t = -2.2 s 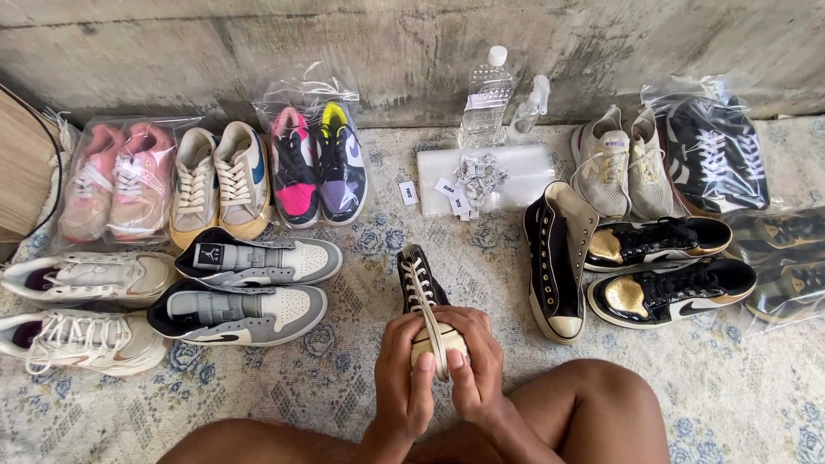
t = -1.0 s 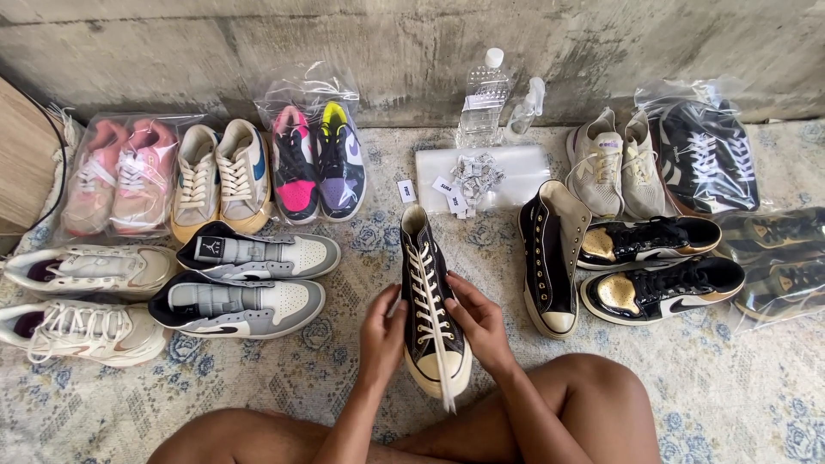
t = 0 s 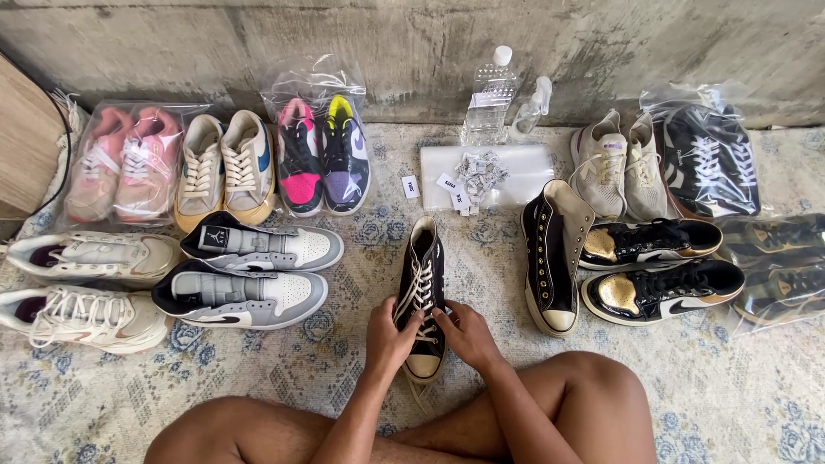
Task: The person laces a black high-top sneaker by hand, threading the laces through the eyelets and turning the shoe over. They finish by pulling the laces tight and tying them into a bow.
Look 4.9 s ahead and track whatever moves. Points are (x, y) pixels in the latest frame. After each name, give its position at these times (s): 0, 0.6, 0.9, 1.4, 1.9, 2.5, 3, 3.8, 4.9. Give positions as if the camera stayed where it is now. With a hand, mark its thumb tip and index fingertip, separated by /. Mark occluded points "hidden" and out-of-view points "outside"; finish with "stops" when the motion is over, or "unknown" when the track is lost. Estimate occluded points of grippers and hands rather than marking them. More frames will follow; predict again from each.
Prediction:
left hand: (421, 314)/(400, 300) (423, 315)/(423, 325) (465, 383)/(463, 387) (396, 339)/(391, 362) (366, 340)/(363, 333) (400, 309)/(398, 311) (410, 316)/(408, 291) (396, 306)/(405, 312) (420, 333)/(427, 339)
right hand: (438, 308)/(446, 306) (449, 294)/(448, 296) (448, 299)/(431, 303) (451, 296)/(440, 301) (445, 297)/(433, 300) (429, 309)/(427, 300) (424, 316)/(412, 319) (407, 333)/(399, 340) (421, 306)/(428, 292)

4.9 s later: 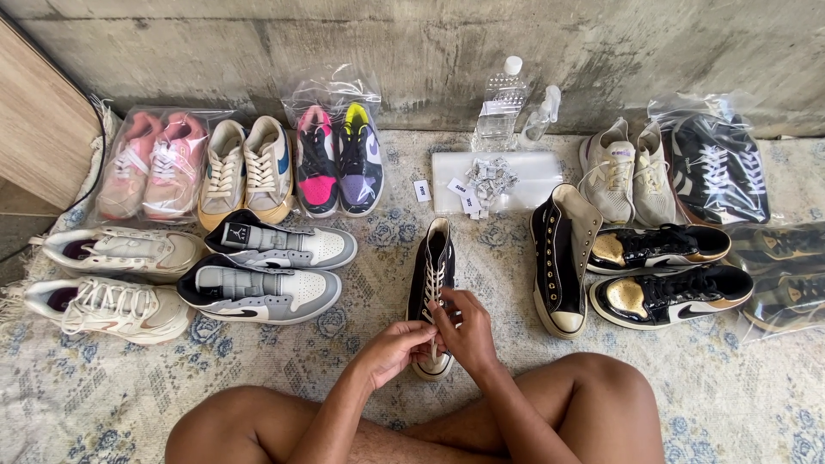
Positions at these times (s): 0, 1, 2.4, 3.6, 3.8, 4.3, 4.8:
left hand: (432, 333)/(439, 339) (440, 345)/(446, 348) (336, 300)/(339, 319) (432, 316)/(423, 293) (428, 297)/(429, 282) (433, 298)/(431, 312) (415, 264)/(417, 267)
right hand: (433, 307)/(440, 293) (446, 303)/(444, 309) (455, 298)/(452, 303) (418, 344)/(424, 344) (428, 348)/(429, 345) (421, 349)/(426, 352) (424, 351)/(418, 355)

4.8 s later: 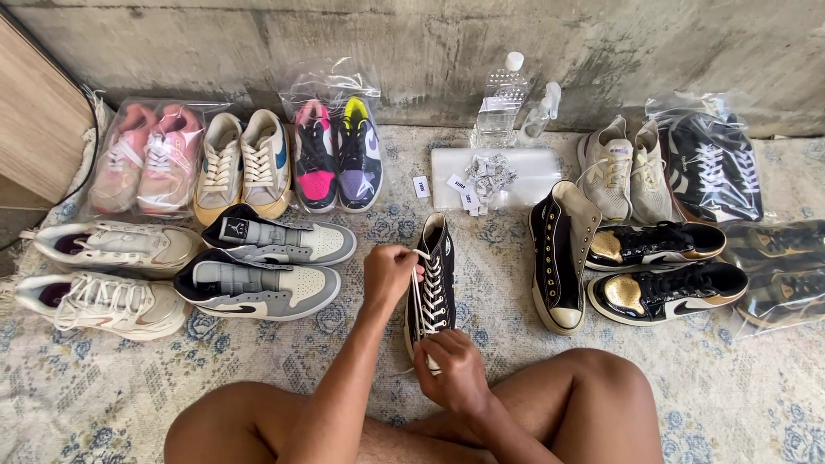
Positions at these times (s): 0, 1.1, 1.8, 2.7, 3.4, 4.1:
white shoelace: (427, 290) (434, 296) (426, 299) (418, 304) (417, 303) (427, 297)
left hand: (413, 261)/(416, 264) (424, 309)/(442, 315) (405, 294)/(413, 290) (381, 283)/(388, 279) (372, 281)/(378, 277) (443, 356)/(432, 348)
right hand: (424, 348)/(417, 352) (442, 345)/(433, 342) (433, 335)/(426, 344) (428, 359)/(424, 366) (429, 357)/(427, 367) (441, 322)/(431, 329)

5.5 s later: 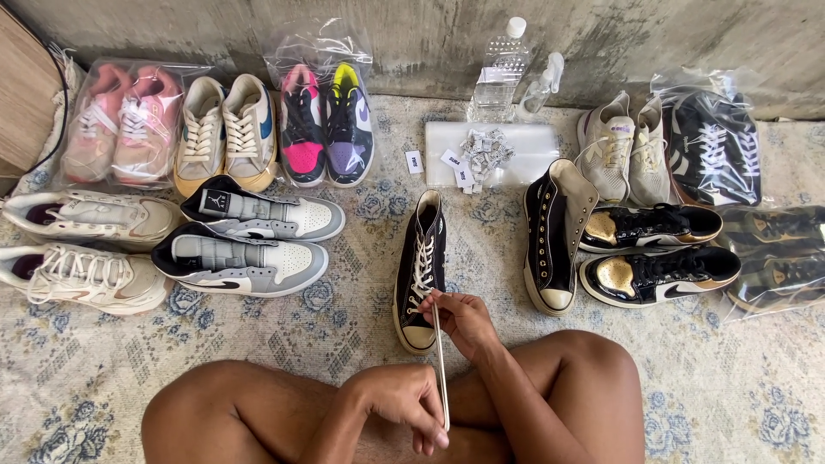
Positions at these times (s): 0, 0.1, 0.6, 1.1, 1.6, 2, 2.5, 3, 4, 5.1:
white shoelace: (428, 290) (427, 289) (429, 285) (425, 284) (420, 275) (422, 277) (422, 277) (423, 280) (421, 282) (427, 268)
left hand: (439, 451)/(437, 445) outside/(441, 459) outside (431, 390)/(424, 399) (409, 263)/(404, 260) (423, 294)/(423, 292) (428, 314)/(428, 314) (414, 302)/(417, 300) (302, 239)/(313, 229) (421, 189)/(420, 182)
right hand: (437, 294)/(430, 299) (439, 291)/(431, 300) (428, 276)/(422, 290) (430, 264)/(430, 271) (440, 266)/(435, 273) (439, 265)/(435, 273) (434, 266)/(435, 275) (433, 278)/(432, 287) (439, 281)/(436, 287) (438, 289)/(437, 290)

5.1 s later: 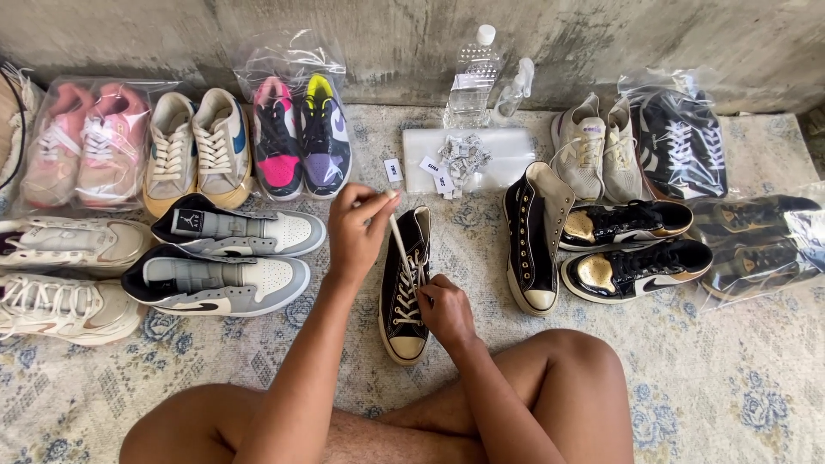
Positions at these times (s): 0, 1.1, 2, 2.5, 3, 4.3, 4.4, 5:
black high-top sneaker with white laces: (406, 285) (412, 285) (413, 278) (417, 285) (421, 279) (423, 277) (423, 279) (436, 283)
white shoelace: (409, 275) (407, 290) (410, 285) (413, 283) (425, 272) (429, 266) (430, 267) (439, 278)
left hand: (398, 197)/(396, 190) (379, 331)/(373, 338) (401, 238)/(409, 222) (391, 286)/(378, 262) (446, 312)/(406, 262) (424, 281)/(424, 278) (426, 286)/(427, 284) (449, 320)/(414, 270)
right hand: (420, 295)/(420, 296) (407, 306)/(408, 311) (432, 251)/(431, 242) (432, 232)/(434, 229) (425, 225)/(430, 229) (430, 227)/(430, 233) (430, 226)/(431, 232) (456, 231)/(456, 242)

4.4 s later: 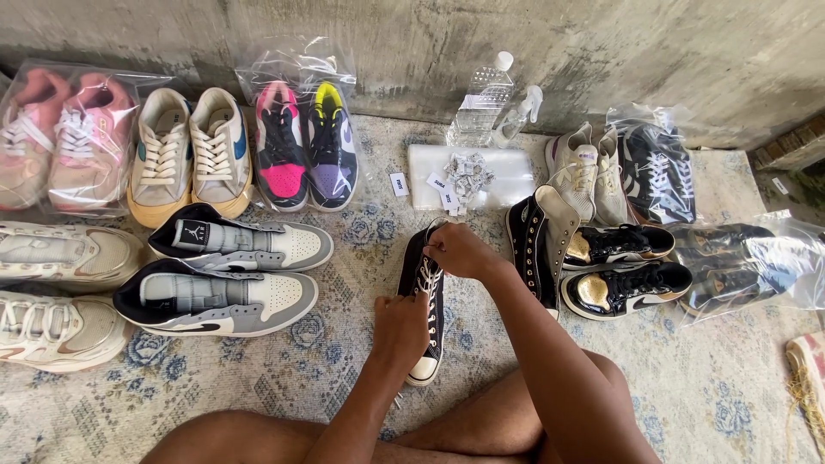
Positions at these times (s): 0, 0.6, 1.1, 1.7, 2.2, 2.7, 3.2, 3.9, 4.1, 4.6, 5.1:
black high-top sneaker with white laces: (423, 302) (435, 306) (442, 299) (449, 297) (424, 283) (424, 298) (430, 276) (433, 280) (430, 281) (429, 284) (430, 290)
white shoelace: (428, 289) (437, 300) (439, 299) (433, 303) (421, 284) (420, 295) (427, 268) (433, 273) stops
left hand: (424, 308)/(424, 306) (448, 343)/(410, 291) (447, 332)/(414, 286) (388, 341)/(377, 346) (378, 345)/(367, 349) (385, 338)/(371, 351) (434, 311)/(424, 291) (441, 315)/(427, 299) (441, 314)/(427, 316) (432, 309)/(427, 318) (427, 307)/(420, 317)
right hand: (431, 249)/(430, 253) (455, 253)/(454, 265) (474, 252)/(470, 263) (470, 251)/(466, 261) (473, 249)/(471, 259) (482, 278)/(483, 284) (456, 303)/(453, 303) (457, 332)/(450, 307) (451, 336)/(445, 310) (449, 311)/(455, 309) (449, 308)/(455, 315)

